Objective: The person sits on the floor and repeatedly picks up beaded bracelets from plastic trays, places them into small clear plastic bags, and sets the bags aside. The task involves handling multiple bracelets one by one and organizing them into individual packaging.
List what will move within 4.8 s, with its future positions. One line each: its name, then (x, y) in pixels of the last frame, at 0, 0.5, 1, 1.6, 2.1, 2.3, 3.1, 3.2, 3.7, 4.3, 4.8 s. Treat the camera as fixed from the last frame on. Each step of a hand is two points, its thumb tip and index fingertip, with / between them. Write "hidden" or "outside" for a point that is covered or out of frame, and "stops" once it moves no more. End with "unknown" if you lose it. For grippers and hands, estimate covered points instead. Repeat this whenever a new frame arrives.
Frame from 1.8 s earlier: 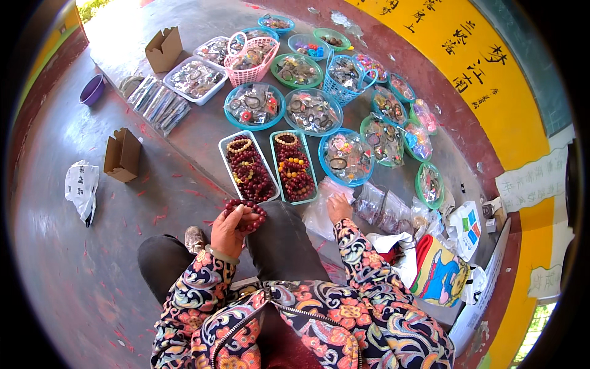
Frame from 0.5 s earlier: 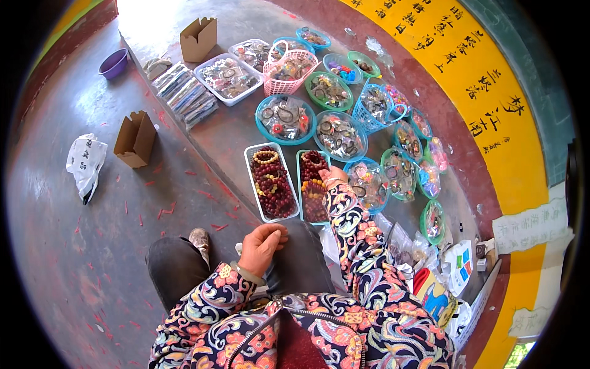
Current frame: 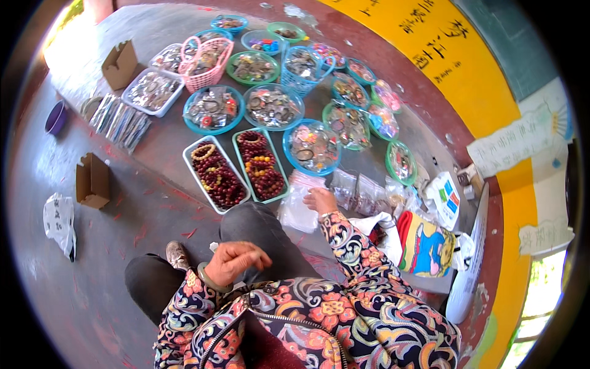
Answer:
dark red bead bracelet: (342, 196) (342, 196) (347, 192) (351, 187) (256, 226) (260, 221) (221, 246) (221, 246) (229, 235) (233, 239) (210, 222)
clear zip bag: (343, 190) (343, 190) (348, 186) (351, 189) (237, 236) (238, 232) (212, 244) (214, 242) (232, 234) (235, 254) (294, 215)
left hand: (255, 254)/(262, 260) (264, 257)/(273, 263) (265, 256)/(274, 262) (254, 229)/(265, 227) (215, 217)/(242, 204) (215, 213)/(242, 202) (212, 218)/(236, 211) (213, 220)/(235, 212) (225, 217)/(233, 208) (244, 233)/(249, 221) (195, 208)/(206, 203)
right hand: (313, 189)/(309, 190) (342, 209)/(344, 202) (347, 196)/(348, 196) (354, 173)/(356, 175) (279, 184)/(270, 195) (281, 184)/(276, 193) (250, 187)/(258, 186) (254, 181)/(263, 181) (283, 183)/(284, 168) (276, 220)/(272, 216) (326, 188)/(323, 188)

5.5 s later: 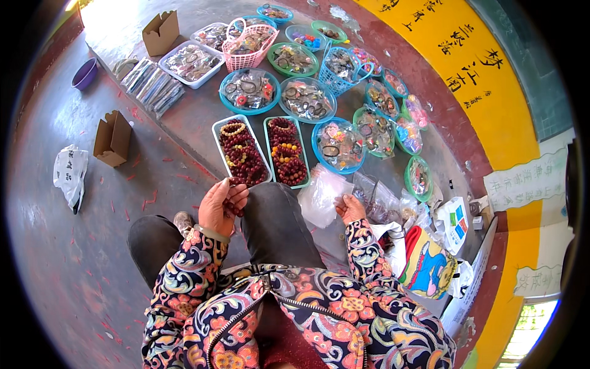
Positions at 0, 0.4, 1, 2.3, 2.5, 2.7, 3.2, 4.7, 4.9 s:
dark red bead bracelet: (233, 199) (234, 199) (237, 196) (239, 195) (237, 195) (238, 191) (258, 206) hidden hidden
left hand: (222, 181)/(231, 182) (225, 181)/(235, 182) (227, 184)/(236, 185) (228, 186)/(238, 188) (229, 185)/(238, 187) (229, 180)/(238, 180) (246, 194)/(259, 188) (236, 196)/(247, 207) (266, 211)/(274, 219)
right hand: (345, 196)/(342, 195) (335, 198)/(333, 198) (316, 193)/(327, 179) (307, 191)/(319, 175) (312, 190)/(323, 175) (321, 182)/(327, 172) (269, 204)/(265, 195) (398, 169)/(394, 170) (404, 204)/(399, 207)

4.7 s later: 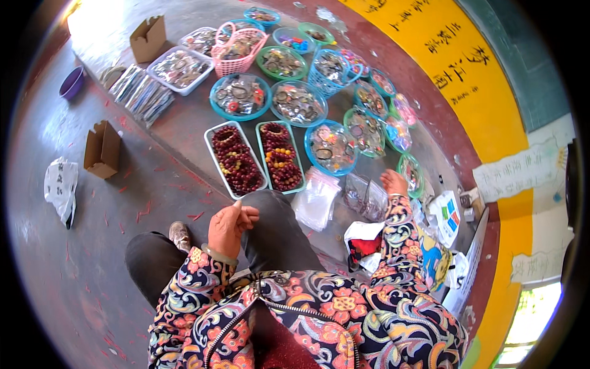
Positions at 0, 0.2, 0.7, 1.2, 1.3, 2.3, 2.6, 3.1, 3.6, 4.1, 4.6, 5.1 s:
dark red bead bracelet: (355, 198) (355, 198) (356, 195) (382, 192) (375, 188) (291, 208) (286, 208) (278, 215) (252, 228) (249, 223) (246, 230) (246, 213)
clear zip bag: (356, 193) (356, 193) (356, 190) (382, 190) (374, 187) (273, 205) (269, 203) (267, 208) (270, 208) (274, 203) (276, 208) (311, 184)
left hand: (236, 205)/(247, 216) (267, 219)/(274, 226) (261, 216)/(268, 226) (261, 208)/(268, 220) (251, 208)/(261, 219) (229, 194)/(242, 195) (224, 193)/(235, 200) (229, 194)/(255, 190) (238, 199)/(261, 194) (249, 204)/(261, 194) (248, 209)/(261, 197) (236, 199)/(245, 195)
right hand: (391, 170)/(387, 171) (397, 203)/(393, 206) (346, 206)/(347, 203) (388, 193)/(386, 190) (381, 183)/(378, 181) (298, 182)/(291, 187) (299, 180)/(293, 184) (293, 181)/(291, 180) (293, 180)/(296, 177) (304, 170)/(306, 170) (296, 181)/(295, 182) (341, 154)/(338, 160)

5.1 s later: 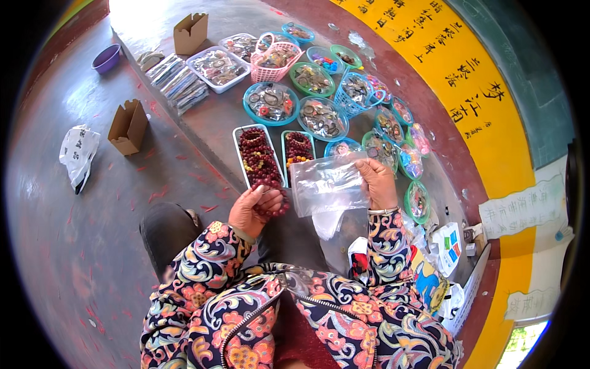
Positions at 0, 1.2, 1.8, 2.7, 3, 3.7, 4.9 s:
dark red bead bracelet: (270, 198) (265, 199) (266, 198) (266, 199) (264, 201) (271, 198) (302, 176)
clear zip bag: (329, 184) (327, 209) (329, 204) (325, 211) stops
right hand: (359, 162)/(355, 167) (316, 223)/(317, 220) (322, 211)/(330, 200) unknown

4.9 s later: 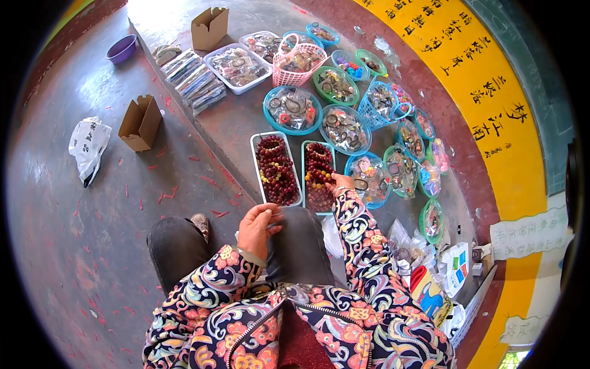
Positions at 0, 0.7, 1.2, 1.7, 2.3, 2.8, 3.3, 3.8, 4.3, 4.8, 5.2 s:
bagged dark bead bracelet: (400, 238) (400, 238) (399, 236) (402, 233) (392, 208) stops
bunch of bagged tan and red bracelets: hidden (419, 248) (419, 248) (419, 248) (419, 248) (414, 248) (400, 225) (391, 221) stops
bagged dark red bead bracelet: hidden hidden hidden hidden hidden hidden (418, 250) (414, 248) (414, 250) (399, 239) (401, 240)
left hand: (267, 211)/(274, 206) (309, 250)/(317, 255) (307, 248)/(315, 252) (307, 250)/(314, 255) (310, 252)/(316, 257) (312, 250)/(318, 256) (317, 248)/(320, 255) (313, 251)/(320, 256) (314, 251)/(318, 256) (318, 251)/(322, 257) (320, 247)/(324, 253)
right hand: (332, 171)/(333, 173) (375, 236)/(373, 235) (388, 239)/(393, 242) (384, 241)/(392, 238) (397, 238)/(411, 241) (395, 251)/(406, 252) (383, 230)/(392, 229) (400, 256)/(410, 251) (403, 264)/(411, 260) (392, 249)/(393, 244) (401, 265)/(405, 266)

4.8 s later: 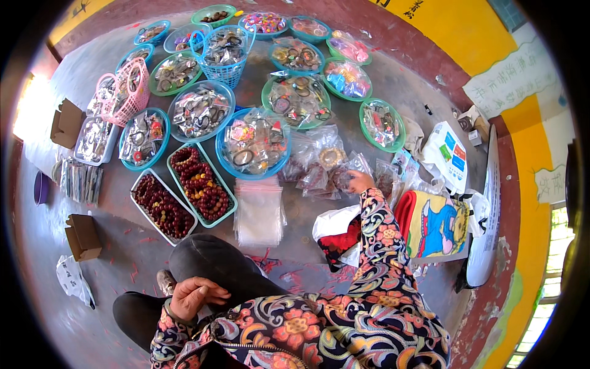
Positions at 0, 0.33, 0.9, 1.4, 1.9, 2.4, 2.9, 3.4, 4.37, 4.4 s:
dark red bead bracelet: (387, 183) (392, 183) (373, 180) (214, 264) (142, 311) (146, 305) (147, 310) (140, 322) (127, 324) (135, 316)
clear zip bag: (388, 178) (394, 178) (373, 178) (205, 258) (137, 308) (142, 300) (141, 305) (137, 315) (127, 313) (128, 311)
left hand: (202, 284)/(215, 285) (204, 278)/(217, 279) (202, 283)/(214, 282) (166, 282)/(179, 270) (138, 294)/(143, 281) (141, 288)/(154, 284) (137, 292)/(149, 285) (133, 293)/(143, 285) (130, 287)/(138, 281) (131, 288)/(138, 281)
right hand: (356, 185)/(356, 178) (383, 193)/(389, 190) (372, 183)/(378, 176) (235, 218)/(224, 217) (150, 262)/(147, 267) (155, 259)/(165, 260) (153, 259)/(165, 262) (139, 271)/(152, 275) (119, 279)/(127, 275) (122, 275)/(131, 271)

